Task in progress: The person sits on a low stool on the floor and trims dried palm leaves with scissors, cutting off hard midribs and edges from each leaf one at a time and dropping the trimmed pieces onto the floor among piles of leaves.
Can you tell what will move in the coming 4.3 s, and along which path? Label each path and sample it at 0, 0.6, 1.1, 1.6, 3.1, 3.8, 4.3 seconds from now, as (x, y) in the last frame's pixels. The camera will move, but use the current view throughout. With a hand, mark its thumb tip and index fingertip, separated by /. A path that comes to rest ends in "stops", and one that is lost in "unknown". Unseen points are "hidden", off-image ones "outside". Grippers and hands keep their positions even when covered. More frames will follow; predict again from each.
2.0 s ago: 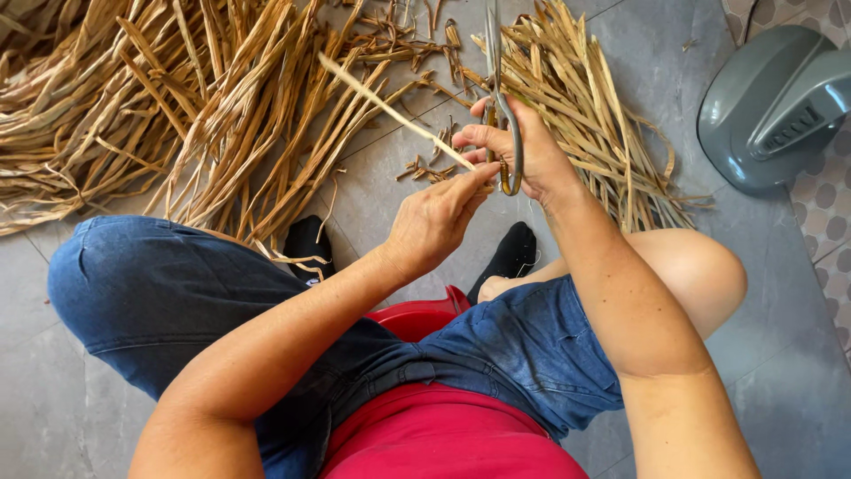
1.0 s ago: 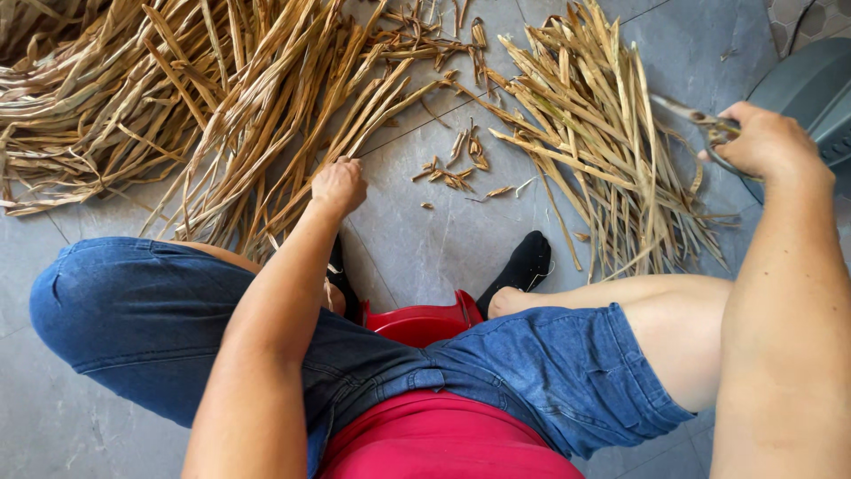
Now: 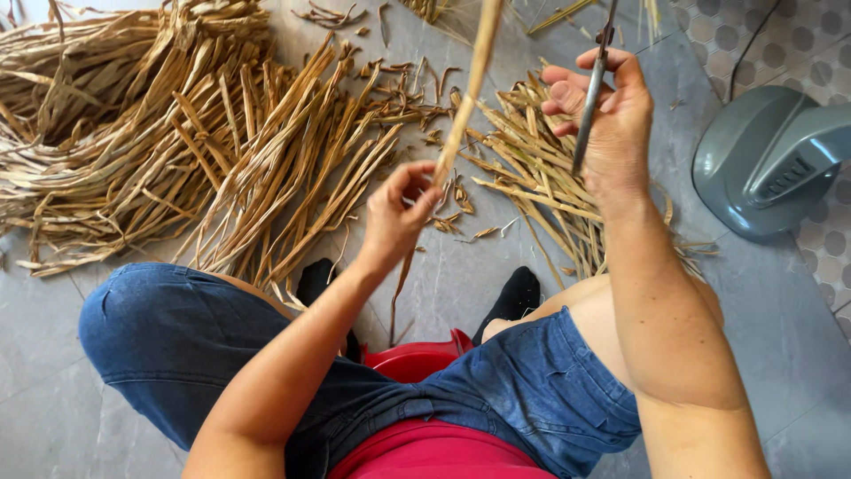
large metal scissors: (600, 67) (526, 115) (525, 132) (463, 165) (618, 110) (500, 235) (466, 186)
long brown dried leaf: (440, 173) (470, 183) (455, 202) (432, 211) (503, 161) (376, 205) (394, 127)
left hand: (439, 192)/(433, 171) (481, 200)/(468, 154) (470, 188)/(466, 174) (418, 157)/(425, 155) (422, 163)/(459, 166) (284, 108)/(302, 99) (390, 156)/(408, 154)
right hand: (557, 85)/(584, 62) (477, 167)/(507, 126) (472, 176)/(502, 132) (441, 229)/(467, 152) (562, 139)/(568, 107) (495, 255)/(500, 235) (466, 237)/(473, 177)

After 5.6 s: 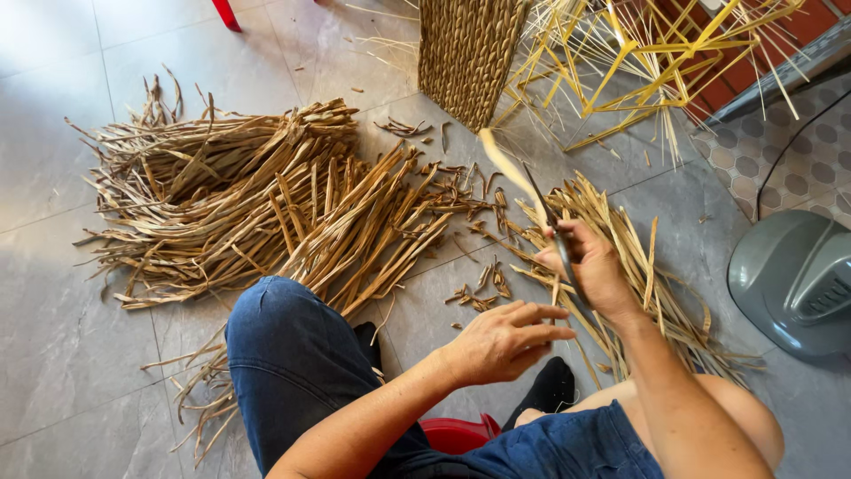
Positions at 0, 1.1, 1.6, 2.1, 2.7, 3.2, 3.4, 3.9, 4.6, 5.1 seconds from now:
large metal scissors: (555, 233) (669, 240) (611, 231) (598, 209) (624, 184) (577, 204) (539, 230) (513, 238) (532, 232) (673, 201)
long tan dried leaf: hidden (423, 246) (416, 240) (448, 229) (531, 249) (491, 268) (478, 269) (477, 272) (476, 277) (585, 230)
left hand: (546, 353)/(573, 336) (432, 286)/(427, 270) (422, 269)/(423, 249) (454, 230)/(443, 222) (530, 265)/(520, 251) (511, 252)/(503, 249) (498, 240)/(489, 237) (498, 243)/(479, 243) (494, 244)/(475, 242) (510, 269)/(538, 287)
right hand: (539, 257)/(545, 232) (662, 272)/(679, 244) (614, 259)/(623, 226) (593, 237)/(602, 200) (572, 209)/(598, 183) (537, 244)/(550, 199) (510, 275)/(520, 221) (484, 288)/(515, 227) (501, 265)/(512, 238) (616, 219)/(634, 191)

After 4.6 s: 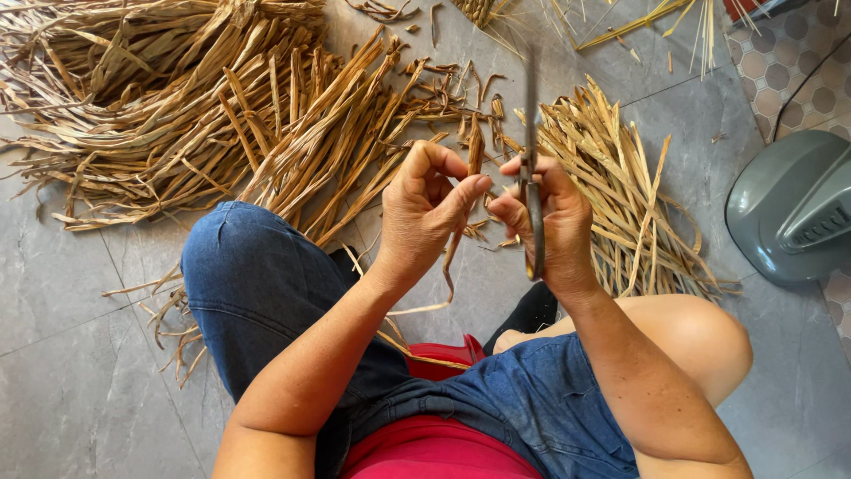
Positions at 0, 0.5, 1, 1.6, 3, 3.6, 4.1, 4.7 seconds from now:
large metal scissors: (529, 166) (708, 136) (593, 182) (564, 176) (644, 231) (648, 152) (614, 156) (578, 148)
long tan dried leaf: (460, 220) (593, 167) (422, 197) (451, 197) hidden hidden hidden hidden
thin tan dried leaf: (423, 358) (423, 358) (423, 358) (423, 358) (416, 367) (447, 204) (521, 206) (493, 189)
left hand: (483, 180)/(460, 176) (499, 207)/(528, 225) (377, 128)/(396, 121) (458, 205)/(466, 202) (415, 375)/(407, 348) (447, 215)/(445, 218) (501, 223)/(506, 218) (501, 195)/(492, 179)
right hand: (489, 205)/(505, 172) (633, 155)/(661, 120) (568, 202)/(582, 166) (545, 201)/(546, 164) (650, 246)/(649, 226) (615, 179)/(642, 152) (556, 182)/(586, 147) (526, 182)/(556, 137)

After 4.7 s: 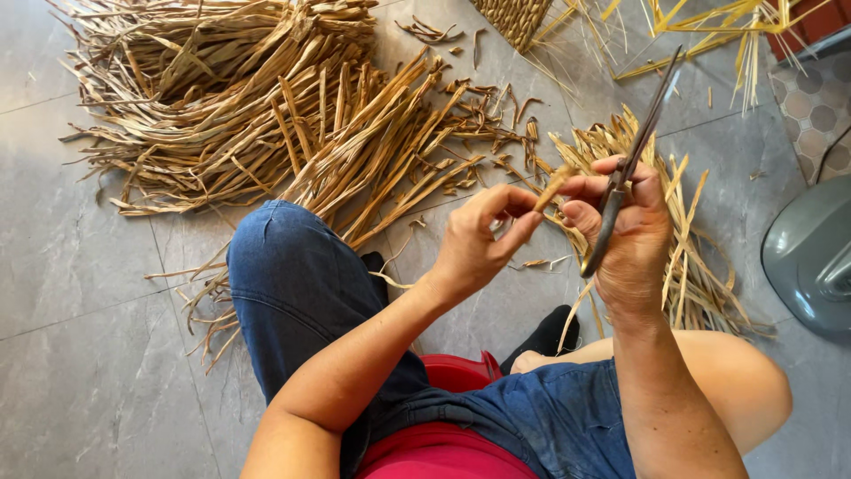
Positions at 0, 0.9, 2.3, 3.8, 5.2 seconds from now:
large metal scissors: (622, 177) (533, 199) (754, 173) (552, 188) (656, 206)
thin tan dried leaf: (535, 210) (502, 204) (552, 191) (462, 174) hidden
left hand: (541, 216)/(533, 201) (496, 189)/(508, 185) (468, 167)/(492, 163) (476, 200)/(477, 199) unknown
right hand: (568, 206)/(601, 165) (503, 249)/(538, 188) (695, 177)/(716, 160) (532, 203)/(531, 198) (656, 231)/(664, 207)

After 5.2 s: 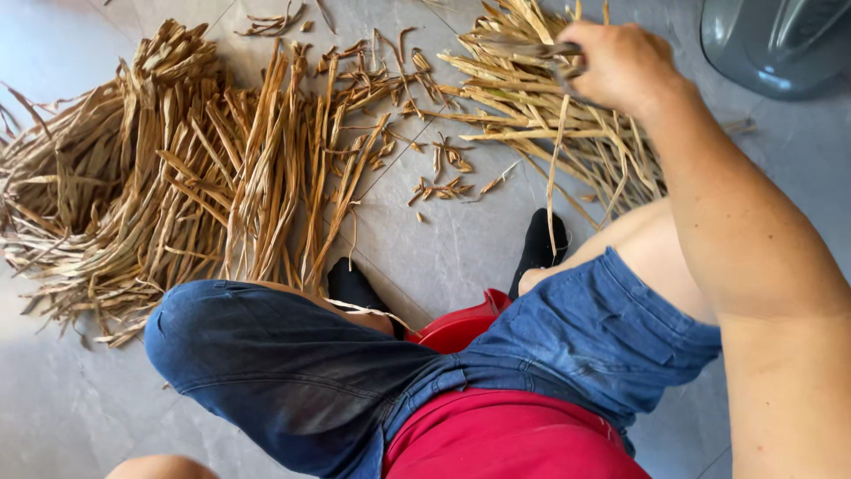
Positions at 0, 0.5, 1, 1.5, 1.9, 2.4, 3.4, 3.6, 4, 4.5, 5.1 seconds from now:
large metal scissors: (556, 53) (478, 112) (456, 113) (450, 90) (462, 80) (464, 74) (459, 40) outside outside outside (438, 63)
straight narrow dried leaf: (348, 189) (348, 189) (348, 189) (348, 189) (324, 174) (350, 182) (312, 204) stops
wide twisted dried leaf: hidden hidden hidden hidden hidden hidden (266, 54) (370, 161) (435, 168) (451, 173) (429, 178)
right hand: (568, 78)/(565, 49) (511, 136)/(493, 100) (486, 131)/(470, 100) (484, 107)/(459, 74) (503, 92)/(470, 62) (501, 88)/(469, 55) (458, 76)/(457, 22) (468, 34)/outside (465, 46)/outside (460, 58)/outside (418, 133)/(426, 51)

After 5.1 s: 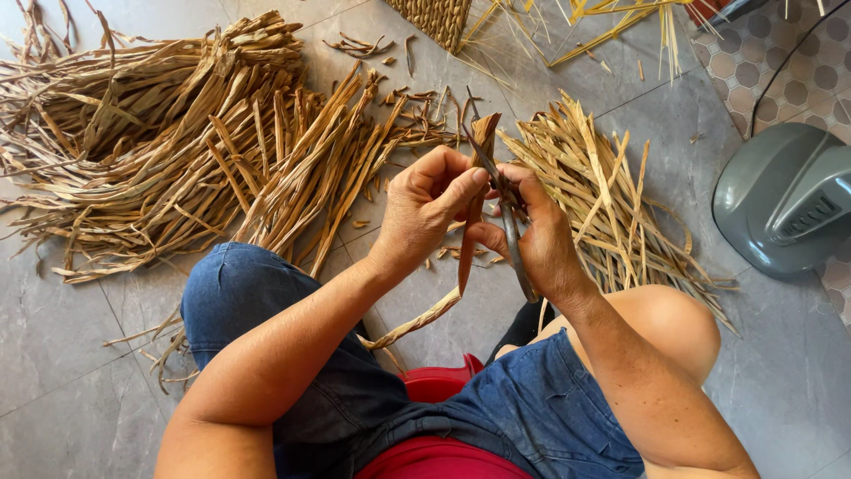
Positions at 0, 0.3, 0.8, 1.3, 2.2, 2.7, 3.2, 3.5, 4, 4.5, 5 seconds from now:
large metal scissors: (501, 186) (498, 184) (505, 184) (652, 125) (630, 147) (483, 195) (474, 194) (489, 180) (635, 129) (800, 183) (850, 219)
wide twisted dried leaf: (464, 273) (466, 277) (462, 279) (508, 180) (441, 202) (373, 269) (372, 304) (376, 294) (511, 201) (512, 129) (638, 193)
long golden dried leaf: hidden hidden hidden hidden (310, 102) (291, 93) stops
left hand: (475, 173)/(477, 179) (477, 175)/(471, 182) (475, 178)/(468, 185) (509, 213)/(517, 228) (180, 65)/(211, 47) (415, 168)/(426, 161) (429, 187)/(436, 179) (409, 163)/(418, 155) (464, 224)/(454, 174) (516, 168)/(520, 150) (635, 178)/(627, 160)
right hand: (466, 232)/(495, 173) (465, 234)/(491, 179) (478, 215)/(489, 191) (584, 140)/(607, 112) (593, 163)/(622, 139) (470, 239)/(484, 180) (465, 232)/(468, 200) (477, 212)/(482, 180) (586, 152)/(605, 132) (828, 178)/(807, 158) outside/(844, 217)

